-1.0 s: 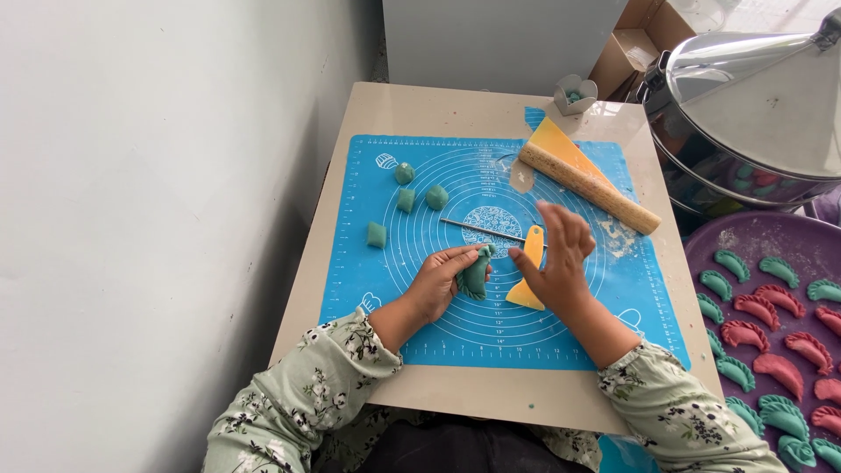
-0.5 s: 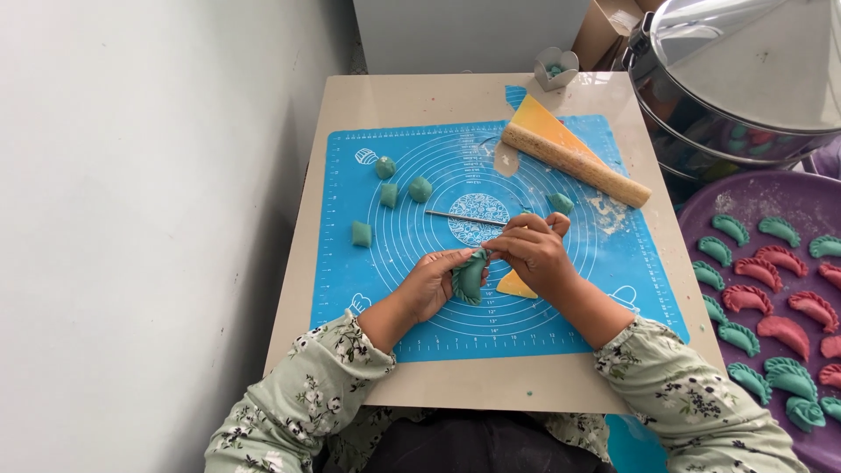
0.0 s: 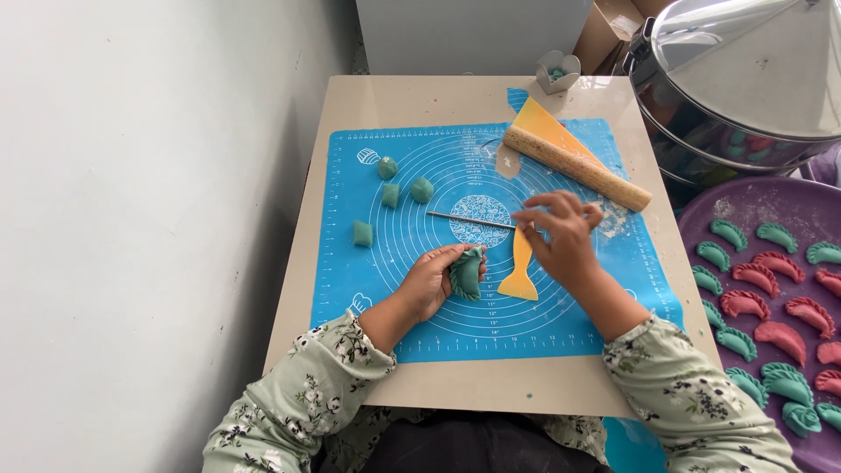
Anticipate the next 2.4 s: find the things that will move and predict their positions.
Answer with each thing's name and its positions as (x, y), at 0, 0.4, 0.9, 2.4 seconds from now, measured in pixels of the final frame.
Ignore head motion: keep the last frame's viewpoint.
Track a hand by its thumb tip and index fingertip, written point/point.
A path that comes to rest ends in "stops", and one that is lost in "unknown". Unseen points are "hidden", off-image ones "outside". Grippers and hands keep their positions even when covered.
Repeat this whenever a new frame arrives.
green crimped dumpling: (467, 273) (468, 278) (468, 281) (479, 288)
right hand: (523, 221)/(516, 219) (485, 256)/(479, 245) (483, 260)/(484, 255) (486, 248)/(479, 242)

